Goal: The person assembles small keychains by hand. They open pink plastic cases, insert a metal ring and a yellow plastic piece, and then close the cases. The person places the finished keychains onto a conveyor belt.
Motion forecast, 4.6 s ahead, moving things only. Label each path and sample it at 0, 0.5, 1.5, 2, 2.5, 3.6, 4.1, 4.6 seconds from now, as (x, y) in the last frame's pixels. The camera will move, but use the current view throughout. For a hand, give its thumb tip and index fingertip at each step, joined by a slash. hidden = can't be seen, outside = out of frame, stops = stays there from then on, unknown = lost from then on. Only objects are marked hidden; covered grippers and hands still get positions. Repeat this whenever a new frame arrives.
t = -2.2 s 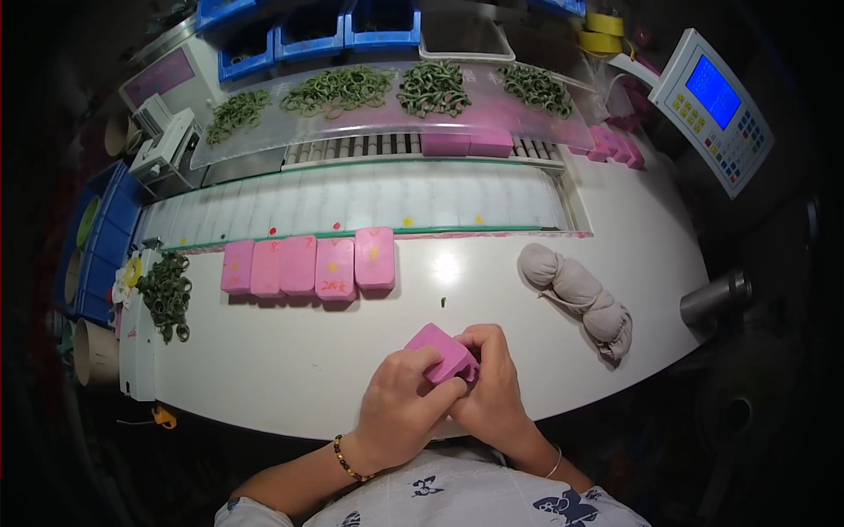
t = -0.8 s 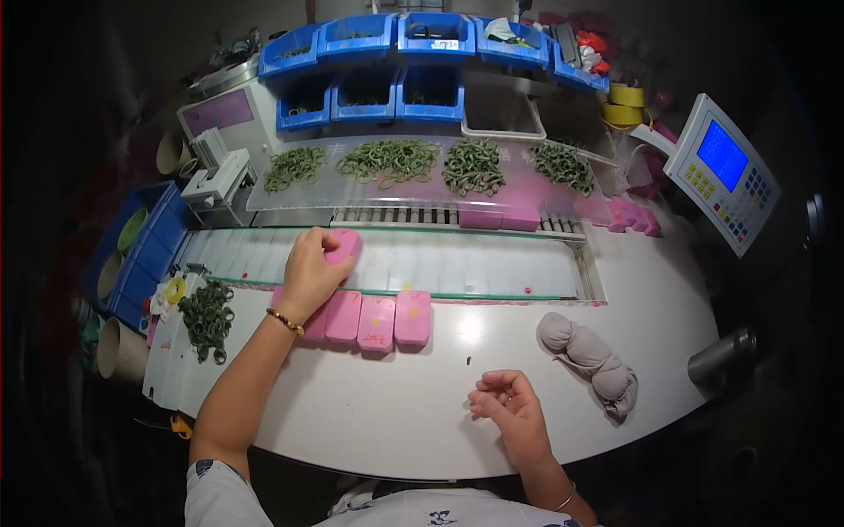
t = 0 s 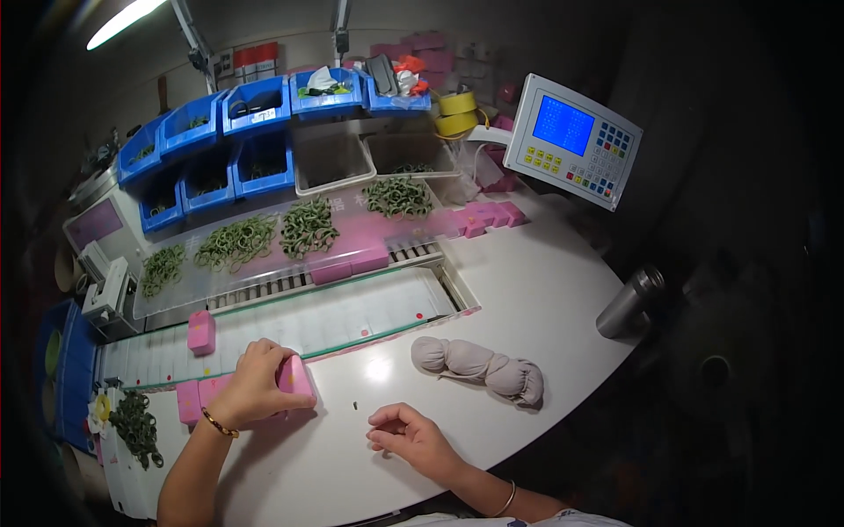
pink rubber mold case: (295, 381) (312, 409) (343, 429) (346, 437) (346, 433) (352, 439) (357, 452) (360, 450)
knotted grey cloth powder bag: (477, 366) (477, 366) (477, 366) (477, 366) (477, 366) (451, 362) (377, 420) (440, 371)
green ring: hidden hidden (349, 433) (364, 452) hidden (368, 386) stops
left hand: (308, 407)/(290, 357) (326, 425)/(307, 391) (323, 432)/(340, 418) (369, 475)/(356, 418) (372, 483)/(357, 422) (374, 479)/(353, 404) (374, 479)/(348, 410) (378, 484)/(370, 445)
right hand: (373, 436)/(371, 424) (372, 439)/(370, 423) (379, 447)/(358, 436) (402, 483)/(387, 479) (364, 467)/(351, 445) (457, 370)/(428, 343) (380, 451)/(340, 436) (431, 384)/(405, 363)

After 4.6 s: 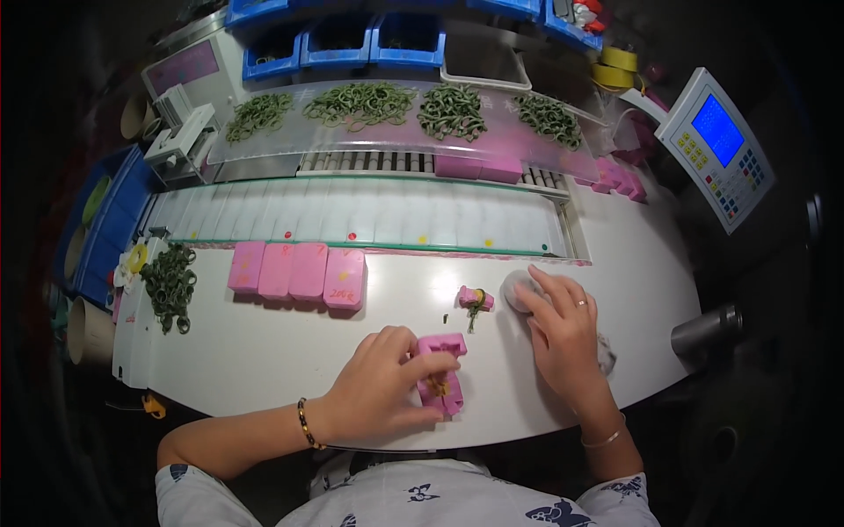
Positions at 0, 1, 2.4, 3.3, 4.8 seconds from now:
pink rubber mold case: (440, 373) (456, 383) stops
small pink and yellow core piece: (468, 296) (424, 283) hidden hidden (392, 302)
small pink and yellow core piece: (485, 302) (472, 276) hidden hidden (539, 234)
green ring: (476, 302) (432, 275) (441, 298) (443, 312) hidden
left hand: (434, 414)/(451, 370) (429, 298)/(427, 280) (431, 292)/(445, 312) (446, 324)/(452, 305) (416, 313)/(419, 284)
right hand: (531, 324)/(518, 291) (482, 278)/(464, 266) (453, 312)/(454, 294) (460, 314)/(462, 317) (535, 243)/(526, 213)

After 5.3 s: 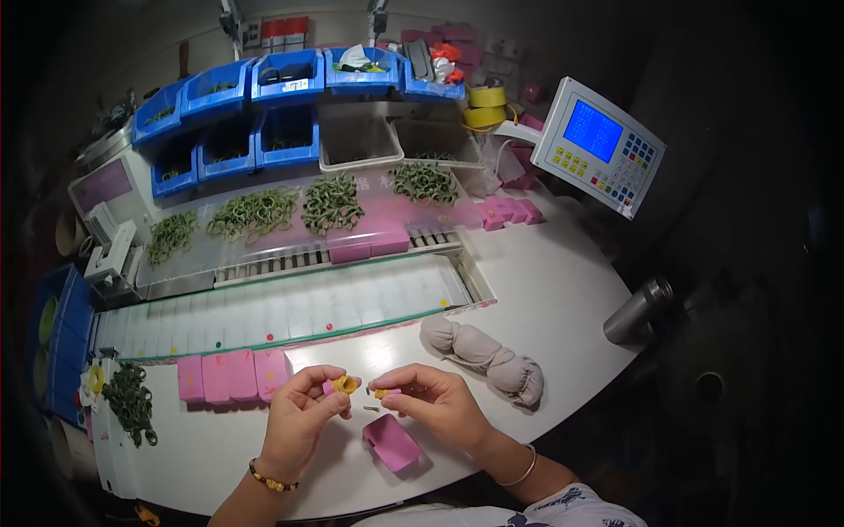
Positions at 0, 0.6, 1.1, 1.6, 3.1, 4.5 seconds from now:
knotted grey cloth powder bag: (484, 356) (484, 356) (484, 356) (484, 356) (468, 350) (484, 358)
small pink and yellow core piece: (340, 385) (352, 390) (368, 397) (364, 410) (441, 339) (444, 344)
small pink and yellow core piece: (386, 393) (389, 388) (386, 395) (382, 407) (444, 331) (450, 327)
left hand: (340, 397)/(341, 374) (353, 404)/(348, 380) (356, 411)/(359, 397) (365, 418)/(362, 398) (368, 417)/(370, 386) (389, 463)/(387, 434)
right hand: (386, 399)/(374, 383) (392, 400)/(401, 372) (390, 403)/(399, 378) (387, 414)/(393, 398) (445, 343)/(444, 328) (446, 356)/(445, 329)

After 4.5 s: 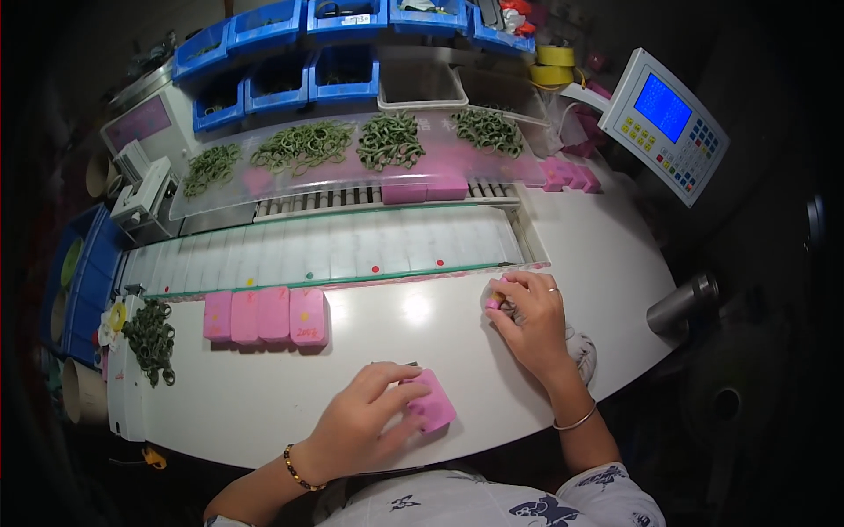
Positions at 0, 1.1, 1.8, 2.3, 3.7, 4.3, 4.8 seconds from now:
pink rubber mold case: (429, 401) (412, 379) (397, 380) (400, 385) (278, 259) (249, 234) (154, 258)
pink mold case with red writing: (307, 318) (307, 318) (307, 318) (307, 318) (307, 318) (307, 318) (380, 348)
small pink and yellow core piece: (494, 302) (420, 386) (412, 384) hidden hidden hidden hidden
small pink and yellow core piece: (502, 285) (432, 378) (420, 371) hidden hidden hidden hidden
left hand: (420, 423)/(425, 391) (391, 370)/(385, 356) (398, 376)/(404, 348) (416, 391)/(420, 353) (297, 274)/(279, 256) (287, 250)/(264, 228) (391, 376)/(373, 326)
right hand: (494, 315)/(498, 286) (432, 403)/(446, 370) (415, 393)/(424, 347) (435, 402)/(428, 338) (433, 375)/(429, 368) (446, 376)/(443, 370) (444, 389)/(456, 364)

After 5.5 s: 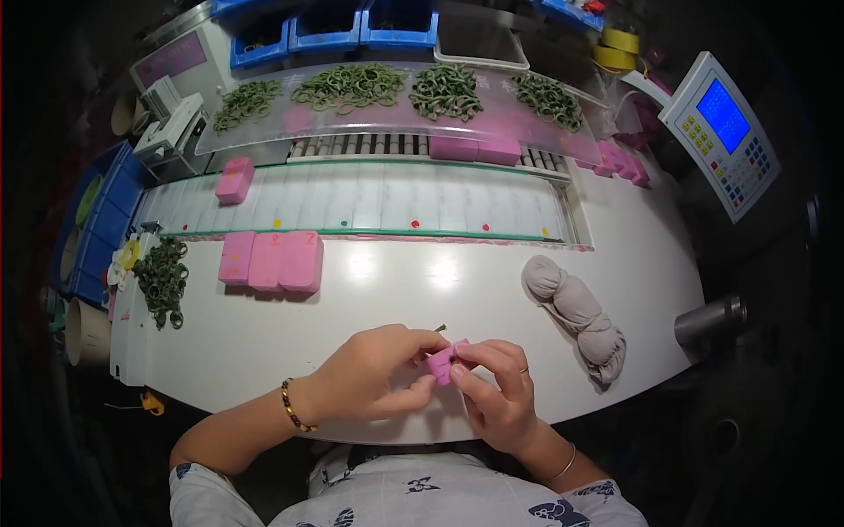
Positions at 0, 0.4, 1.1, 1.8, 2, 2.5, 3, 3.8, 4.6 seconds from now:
knotted grey cloth powder bag: (576, 312) (576, 312) (576, 312) (576, 312) (566, 300) (518, 332) (513, 387) (585, 316) (585, 316)
small pink and yellow core piece: hidden (431, 361) (431, 382) (479, 293) (475, 294) (475, 294) (475, 294) (470, 277) (405, 278)
small pink and yellow core piece: hidden (456, 361) (451, 382) (496, 298) (494, 302) (494, 302) (494, 302) (487, 287) (457, 283)
green ring: hidden (445, 365) (443, 382) (488, 296) (484, 302) (484, 302) (484, 302) (479, 282) (450, 273)
left hand: (423, 377)/(441, 343) (415, 328)/(443, 331) (436, 409)/(457, 341) (441, 415)/(456, 340) (439, 413)/(454, 326) (438, 411)/(452, 315) (447, 401)/(457, 332) (440, 342)/(443, 304) (408, 257)/(428, 246)
right hand: (466, 380)/(449, 366) (450, 401)/(444, 395) (449, 396)/(446, 365) (490, 306)/(496, 280) (538, 299)/(546, 260) (507, 358)/(481, 331) (493, 397)/(465, 378) (488, 288)/(478, 281) (465, 270)/(462, 280)

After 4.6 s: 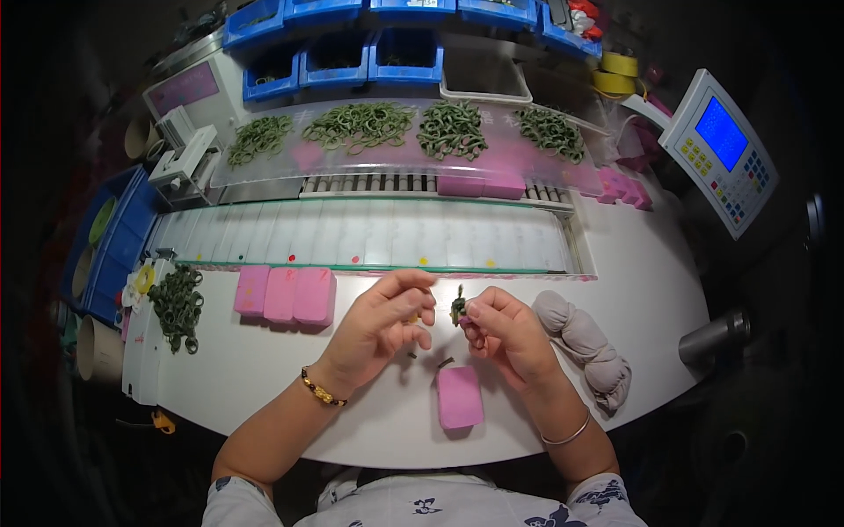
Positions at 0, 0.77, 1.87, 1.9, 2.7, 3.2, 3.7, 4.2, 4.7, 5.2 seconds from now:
small pink and yellow core piece: (414, 315) hidden (427, 354) (427, 355) hidden hidden (417, 323) (447, 339) (444, 335) (448, 348)
small pink and yellow core piece: (464, 318) (554, 273) hidden hidden hidden hidden (514, 295) (485, 337) (462, 354) (468, 349)
green ring: (458, 308) (420, 312) (450, 326) (452, 326) (452, 310) hidden hidden hidden hidden hidden
left hand: (417, 294)/(436, 283) (413, 293)/(422, 299) (433, 330)/(434, 337) (431, 331)/(433, 340) (435, 325)/(430, 319) (432, 326)/(441, 316) (427, 328)/(434, 311) (447, 351)/(457, 326) (442, 348)/(442, 320) (448, 360)/(435, 338)
right hand: (472, 305)/(469, 314) (554, 268)/(545, 284) (469, 320)/(460, 315) (470, 319)/(461, 314) (476, 305)/(468, 304) (586, 119)/(579, 130) (521, 300)/(508, 272) (489, 353)/(487, 326) (467, 370)/(469, 346) (475, 373)/(476, 350)

